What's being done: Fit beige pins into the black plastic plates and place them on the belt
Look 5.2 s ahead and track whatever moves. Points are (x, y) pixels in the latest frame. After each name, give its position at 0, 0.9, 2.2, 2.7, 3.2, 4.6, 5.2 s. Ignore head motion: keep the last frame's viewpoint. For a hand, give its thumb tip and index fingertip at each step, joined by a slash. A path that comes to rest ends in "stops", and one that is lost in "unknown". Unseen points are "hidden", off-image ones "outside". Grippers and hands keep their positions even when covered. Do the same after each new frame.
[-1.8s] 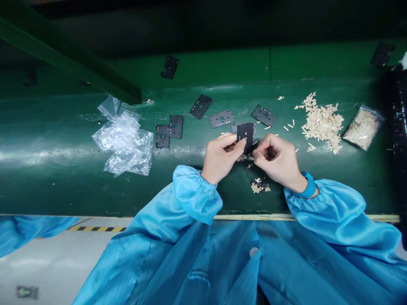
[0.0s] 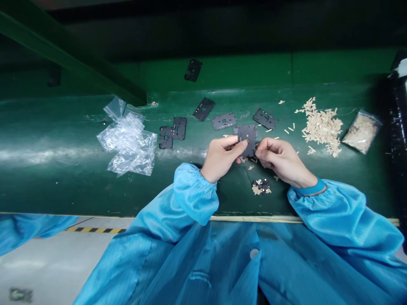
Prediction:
right hand: (254, 154)/(260, 156) (254, 153)/(261, 157) (253, 153)/(260, 156) (253, 152)/(261, 156) (256, 153)/(262, 158) (259, 151)/(263, 155) (251, 161)/(257, 159)

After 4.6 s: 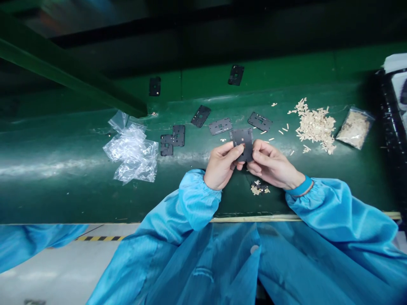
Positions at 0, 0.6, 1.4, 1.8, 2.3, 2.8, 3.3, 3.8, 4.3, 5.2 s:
black plastic plate: (242, 145) (240, 144) (238, 142) (239, 143) (319, 66) stops
black plastic plate: (155, 86) (155, 86) (155, 86) (155, 86) (171, 78) (198, 83) (251, 154) (241, 149) (234, 144) (225, 140)
small black clip with beige pin: hidden hidden hidden hidden hidden hidden (275, 175) (251, 148) (247, 149) (252, 146)
left hand: (246, 146)/(245, 151) (242, 145)/(243, 149) (240, 143)/(242, 146) (243, 144)/(243, 151) (198, 92)/(195, 87) (198, 84)/(194, 88) (249, 147)/(249, 142) (252, 150)/(245, 140) (247, 144)/(240, 140) (237, 142)/(232, 139)
right hand: (253, 153)/(259, 157) (246, 163)/(252, 161) (249, 154)/(251, 156) (243, 156)/(252, 158) (265, 129)/(261, 134) (285, 165)/(284, 166) (280, 178)/(276, 178) (254, 153)/(255, 155) (247, 151)/(251, 152) (253, 149)/(256, 151)

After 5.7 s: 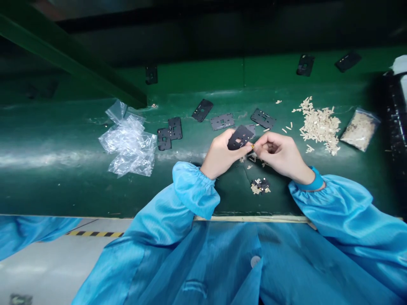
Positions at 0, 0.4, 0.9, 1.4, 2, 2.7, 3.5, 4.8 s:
small black clip with beige pin: (252, 147) (249, 144) (259, 137) (251, 152) (255, 149) (261, 147) (254, 150) (252, 151)
left hand: (252, 147)/(245, 140) (248, 145)/(243, 138) (246, 145)/(238, 132) (252, 155)/(242, 133) (247, 138)/(246, 137) (244, 139)/(233, 134) (247, 141)/(233, 139) (250, 144)/(238, 141)
right hand: (253, 151)/(257, 153) (254, 149)/(253, 148) (263, 136)/(264, 144) (254, 154)/(256, 160) (255, 153)/(262, 153) (257, 145)/(269, 149) (256, 152)/(261, 154) (254, 156)/(259, 155)

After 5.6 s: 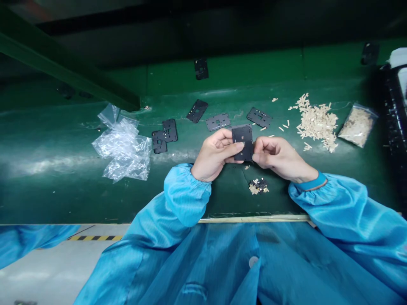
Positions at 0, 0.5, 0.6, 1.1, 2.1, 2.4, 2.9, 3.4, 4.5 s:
black plastic plate: (242, 144) (243, 143) (244, 143) (240, 140) (237, 140) (240, 140) (236, 140) (350, 49) (350, 49)
left hand: (246, 145)/(236, 141) (247, 145)/(236, 141) (248, 145)/(238, 142) (246, 141)/(236, 142) (243, 140)/(230, 141) (246, 140)/(234, 141) (243, 137)/(230, 140) (237, 134)/(239, 134) (258, 154)/(255, 153)
right hand: (249, 160)/(260, 159) (254, 154)/(257, 156) (254, 154)/(257, 156) (246, 161)/(254, 156) (243, 158)/(249, 151) (245, 152)/(252, 148) (240, 152)/(250, 145) (261, 154)/(262, 155) (261, 155)/(262, 158)

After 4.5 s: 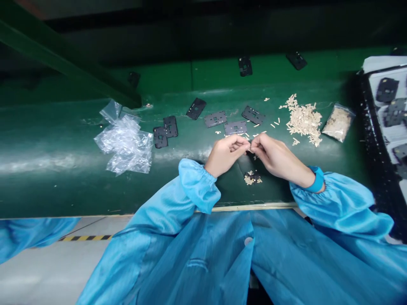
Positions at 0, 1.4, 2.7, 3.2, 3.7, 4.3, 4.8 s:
small black clip with beige pin: (249, 146) (241, 145) (244, 143) (241, 142) (247, 137) (242, 152) (248, 143)
left hand: (251, 147)/(248, 147) (239, 144)/(240, 146) (244, 145)/(242, 146) (240, 141)/(238, 143) (241, 143)/(239, 144) (241, 155)/(233, 140) (209, 110)/(209, 108)
right hand: (253, 149)/(254, 151) (241, 145)/(246, 146) (247, 143)/(245, 147) (246, 143)/(242, 142) (253, 135)/(252, 139) (243, 153)/(246, 159) (247, 144)/(253, 146)

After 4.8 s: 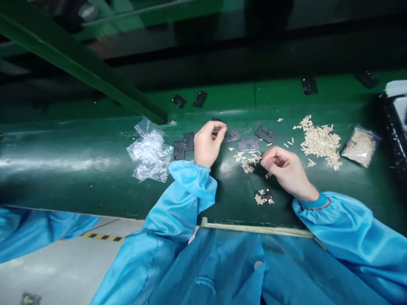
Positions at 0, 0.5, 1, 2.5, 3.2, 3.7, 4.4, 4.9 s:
black plastic plate: (200, 99) (206, 95) (252, 147) (247, 152) stops
small black clip with beige pin: (261, 161) (262, 159) (263, 157) (254, 165) (256, 163) (257, 163) hidden hidden
left hand: (224, 128)/(225, 127) (208, 105)/(205, 99) (252, 149)/(246, 145) (251, 160)/(244, 159) (253, 157)/(247, 157) stops

